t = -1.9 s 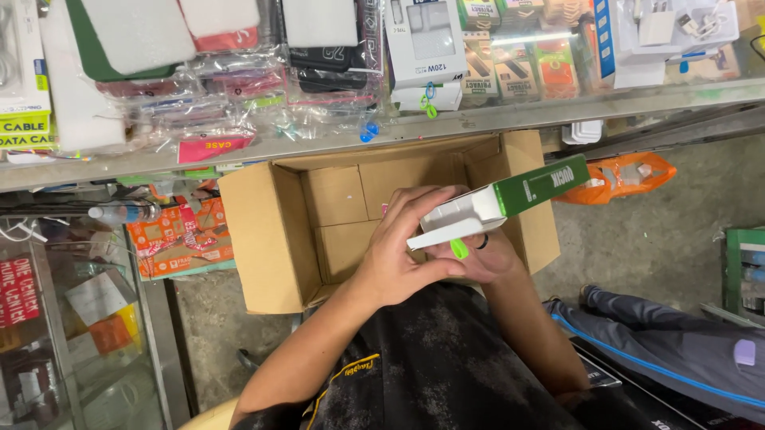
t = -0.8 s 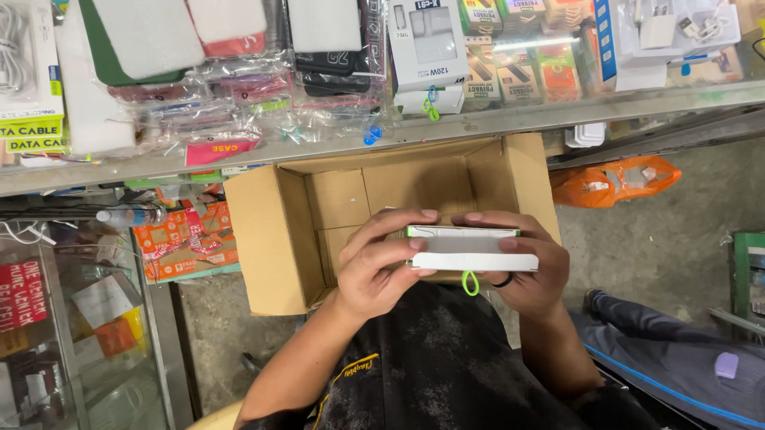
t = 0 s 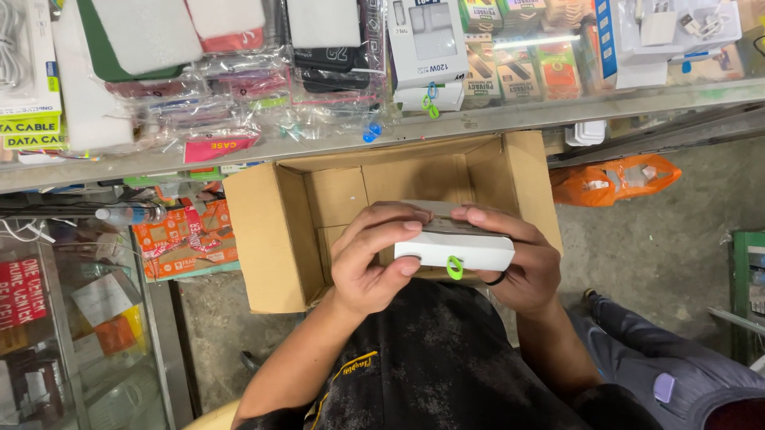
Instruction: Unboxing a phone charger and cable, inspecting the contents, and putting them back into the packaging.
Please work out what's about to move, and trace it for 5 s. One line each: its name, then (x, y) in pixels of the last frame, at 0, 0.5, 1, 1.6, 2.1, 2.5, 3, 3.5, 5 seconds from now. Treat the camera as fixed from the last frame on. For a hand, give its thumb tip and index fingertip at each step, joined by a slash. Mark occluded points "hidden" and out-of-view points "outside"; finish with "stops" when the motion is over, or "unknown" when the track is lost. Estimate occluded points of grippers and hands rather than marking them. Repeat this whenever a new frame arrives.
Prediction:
green and white charger box with contents: (454, 241) (453, 222) (446, 210) (447, 207) (450, 213) (448, 215) (450, 221) (454, 227) (475, 244)
left hand: (418, 263)/(415, 225) (426, 246)/(415, 218) (415, 217)/(409, 200) (436, 222)/(420, 189) (435, 234)/(427, 210) (430, 225)/(423, 210) (432, 229)/(438, 219) (452, 274)/(465, 251) (462, 270)/(444, 224)
right hand: (468, 266)/(466, 238) (470, 238)/(517, 186) (464, 233)/(491, 199) (464, 222)/(484, 188) (469, 234)/(498, 209) (466, 233)/(492, 218) (466, 239)/(494, 223) (469, 274)/(498, 259) (491, 258)/(513, 198)

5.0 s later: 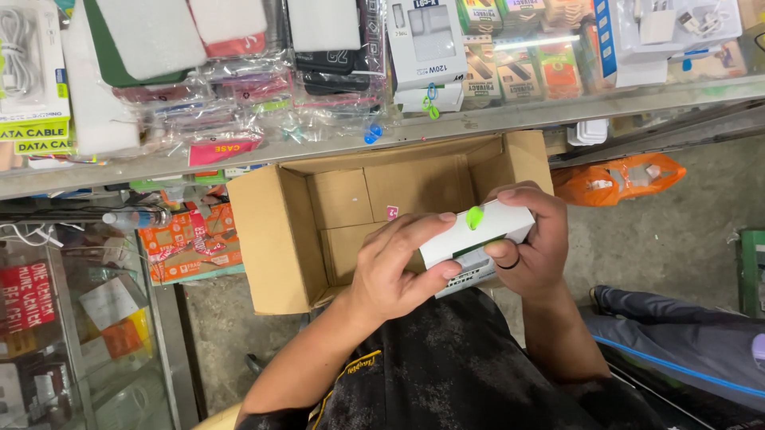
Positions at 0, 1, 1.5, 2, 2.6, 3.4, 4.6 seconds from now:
green and white charger box with contents: (475, 241) (527, 98) (474, 30) (443, 19) outside stops
left hand: (461, 266)/(442, 221) (395, 198)/(368, 157) (424, 212)/(414, 180) (422, 211)/(417, 185) (422, 198)/(417, 177) (508, 40)/outside (517, 51)/(511, 7)
right hand: (489, 255)/(511, 195) (617, 118)/(587, 96) (474, 83)/(469, 88) (433, 62)/(423, 82) (513, 60)/(499, 82) outside outside

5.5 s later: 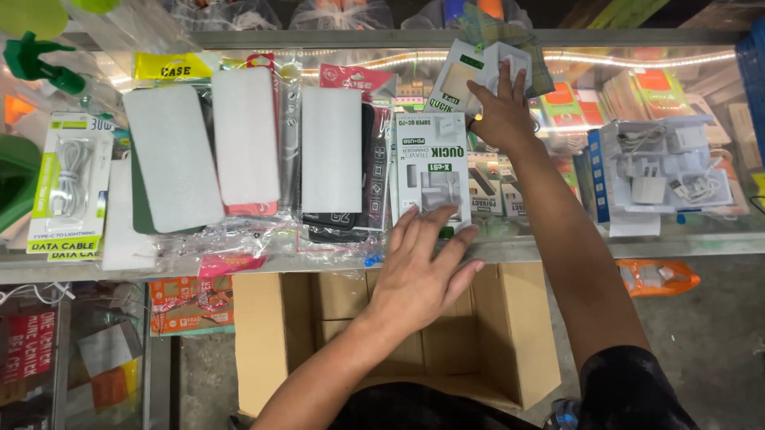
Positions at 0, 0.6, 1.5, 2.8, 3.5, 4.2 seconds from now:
empty green and white charger box: (466, 81) (481, 99) (483, 123) (474, 173) (487, 187) (487, 187)
white plastic tray: (514, 67) (534, 84) (524, 119) (527, 193) (531, 237) (416, 345)
white charger plug: (516, 63) (537, 80) hidden (525, 174) (539, 205) (428, 316)
coiled white cable: hidden hidden hidden (538, 229) (531, 275) (420, 387)
left hand: (479, 268)/(469, 232) (481, 278)/(474, 240) (464, 307)/(461, 270) (539, 219)/(494, 179) (514, 238)/(497, 199) (395, 401)/(403, 370)
right hand: (462, 126)/(470, 82) (476, 137)/(487, 104) (462, 163)/(498, 133) (537, 182)/(539, 180) (556, 215)/(542, 206) (447, 326)/(440, 314)

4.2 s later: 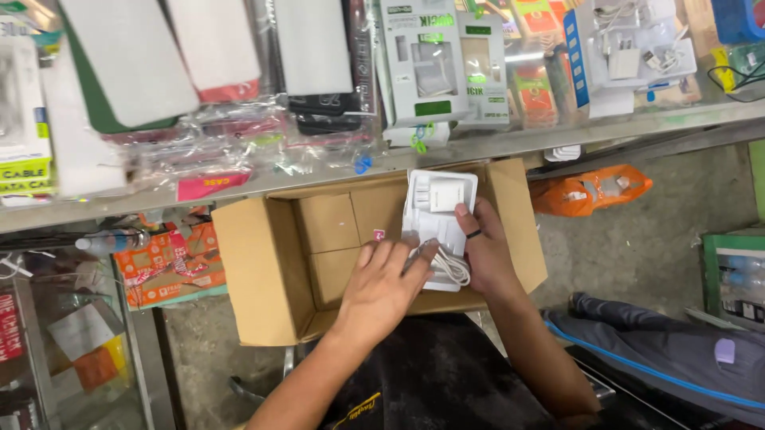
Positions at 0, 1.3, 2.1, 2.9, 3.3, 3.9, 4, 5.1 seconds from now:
white plastic tray: (438, 227) (490, 230) (439, 245) (482, 201) (470, 215) (463, 223) (461, 221) (496, 191)
white charger plug: (446, 196) (516, 205) (451, 211) (492, 164) (474, 186) (463, 204) (465, 200) (480, 247)
coiled white cable: (448, 265) (470, 271) (260, 237) (388, 232) (373, 245) hidden hidden (364, 300)
left hand: (429, 277)/(433, 244) (431, 267)/(439, 254) (234, 271)/(223, 268) (498, 190)/(478, 143) (485, 207)/(449, 166) (476, 223)/(442, 179) (477, 219)/(441, 183) (488, 262)/(449, 243)
right hand: (463, 208)/(453, 201) (523, 221)/(520, 202) (468, 223)/(457, 219) (510, 185)/(506, 168) (490, 209)/(489, 184) (471, 235)/(477, 193) (463, 233)/(470, 186) (508, 214)/(500, 186)

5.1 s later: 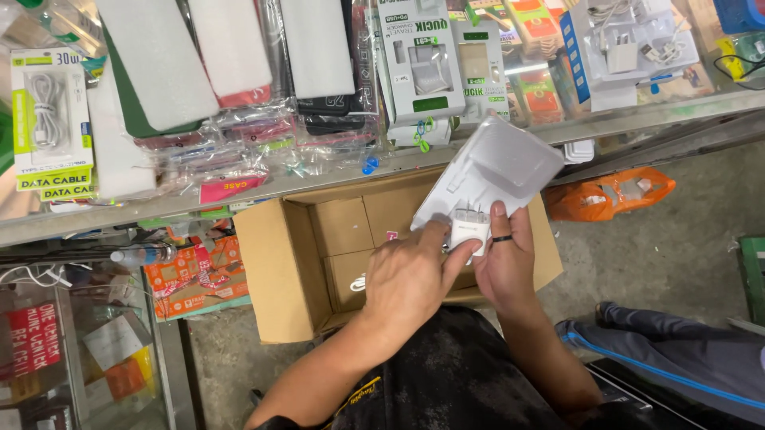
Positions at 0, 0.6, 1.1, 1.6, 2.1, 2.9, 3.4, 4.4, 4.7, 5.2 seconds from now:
white plastic tray: (488, 185) (473, 184) (469, 189) (470, 190) (470, 189) (471, 190) (474, 190) (473, 191) (470, 191) (469, 186)
white charger plug: (469, 233) (454, 231) (450, 227) (453, 228) (452, 227) (452, 227) (456, 227) (458, 228) (457, 229) (452, 225)
left hand: (475, 247)/(440, 230) (470, 253)/(429, 218) (457, 244)/(428, 205) (460, 244)/(432, 208) (458, 245)/(430, 207) (458, 245)/(429, 209) (461, 244)/(432, 209) (464, 248)/(434, 212) (462, 247)/(432, 213) (458, 244)/(427, 209)
right hand: (499, 206)/(492, 180) (487, 207)/(481, 181) (481, 209)/(475, 180) (483, 211)/(476, 184) (483, 208)/(473, 183) (483, 211)/(475, 183) (487, 212)/(477, 187) (486, 210)/(477, 187) (481, 211)/(473, 186) (490, 202)/(472, 178)

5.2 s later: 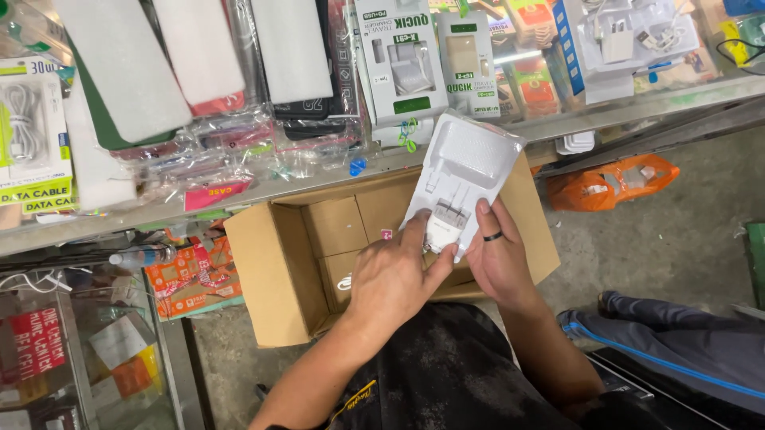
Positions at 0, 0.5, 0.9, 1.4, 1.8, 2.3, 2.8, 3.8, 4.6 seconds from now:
white plastic tray: (463, 186) (457, 180) (456, 191) (466, 196) (457, 201) (443, 228) (415, 195) (480, 220) (486, 194)
white charger plug: (445, 228) (439, 231) (439, 233) (449, 244) (446, 243) (446, 263) (449, 220) (517, 205) (506, 165)
coiled white cable: (344, 283) (340, 286) (335, 290) (328, 286) (323, 286) (385, 247) (389, 261) (351, 258) (389, 291)
left hand: (451, 248)/(420, 212) (446, 247)/(414, 210) (442, 250)/(412, 218) (430, 238)/(393, 213) (428, 242)/(401, 223) (417, 239)/(413, 236) (398, 220)/(415, 226) (374, 232)/(385, 218) (394, 226)/(407, 223)
right hand: (484, 203)/(466, 178) (450, 230)/(449, 193) (440, 232)/(440, 202) (449, 235)/(449, 206) (447, 237)/(444, 209) (450, 257)/(440, 226) (502, 234)/(461, 188) (513, 222)/(515, 183) (487, 203)/(477, 182)

